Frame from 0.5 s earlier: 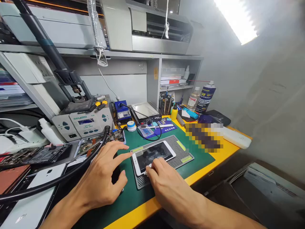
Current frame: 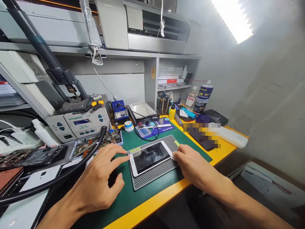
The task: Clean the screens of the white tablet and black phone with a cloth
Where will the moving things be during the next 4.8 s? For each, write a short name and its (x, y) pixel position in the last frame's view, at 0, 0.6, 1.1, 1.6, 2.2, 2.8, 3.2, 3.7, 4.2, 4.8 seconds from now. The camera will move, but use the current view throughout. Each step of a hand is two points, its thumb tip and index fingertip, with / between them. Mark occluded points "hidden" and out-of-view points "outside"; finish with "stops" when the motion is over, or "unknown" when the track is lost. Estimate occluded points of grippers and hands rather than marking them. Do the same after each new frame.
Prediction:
small white cloth: (173, 156) (170, 151) (153, 147) hidden hidden (131, 155) (137, 151) (134, 157) (137, 156) (139, 169)
left hand: (120, 174)/(132, 161) (121, 173)/(130, 164) (121, 172)/(130, 164) (120, 170)/(130, 162) (118, 169)/(127, 162) stops
right hand: (180, 158)/(178, 166) (168, 148)/(169, 152) (155, 146)/(160, 152) (146, 149)/(150, 155) (140, 151)/(143, 156) (133, 156)/(136, 160) (139, 150)/(140, 154) (137, 155)/(139, 161) (141, 154)/(140, 162) (140, 165)/(139, 169)

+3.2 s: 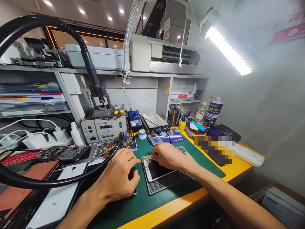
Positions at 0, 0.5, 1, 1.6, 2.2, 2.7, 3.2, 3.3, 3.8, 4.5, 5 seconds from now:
small white cloth: (151, 157) (149, 163) (152, 162) (154, 174) (160, 166) (159, 166) (176, 155) (176, 153) (163, 157) (144, 162) (151, 170)
right hand: (153, 157)/(154, 161) (152, 161)/(153, 167) (156, 161)/(154, 168) (155, 171)/(153, 175) (164, 167)/(163, 173) (164, 169)/(164, 175) (180, 156)/(181, 163) (178, 154)/(180, 161) (170, 152)/(173, 159) (152, 166)/(151, 167) (159, 176)/(160, 178)

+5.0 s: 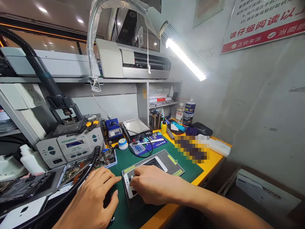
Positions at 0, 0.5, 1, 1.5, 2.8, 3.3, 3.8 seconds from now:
small white cloth: (132, 183) (164, 159) (161, 152) (157, 149) stops
left hand: (117, 189)/(122, 181) (118, 191)/(125, 183) (116, 192)/(124, 182) (123, 200)/(127, 168) (126, 202)/(128, 167) (126, 200)/(127, 165) (123, 204)/(125, 168)
right hand: (140, 189)/(141, 191) (164, 156)/(161, 159) (164, 149)/(160, 146) (170, 175)/(152, 152) unknown

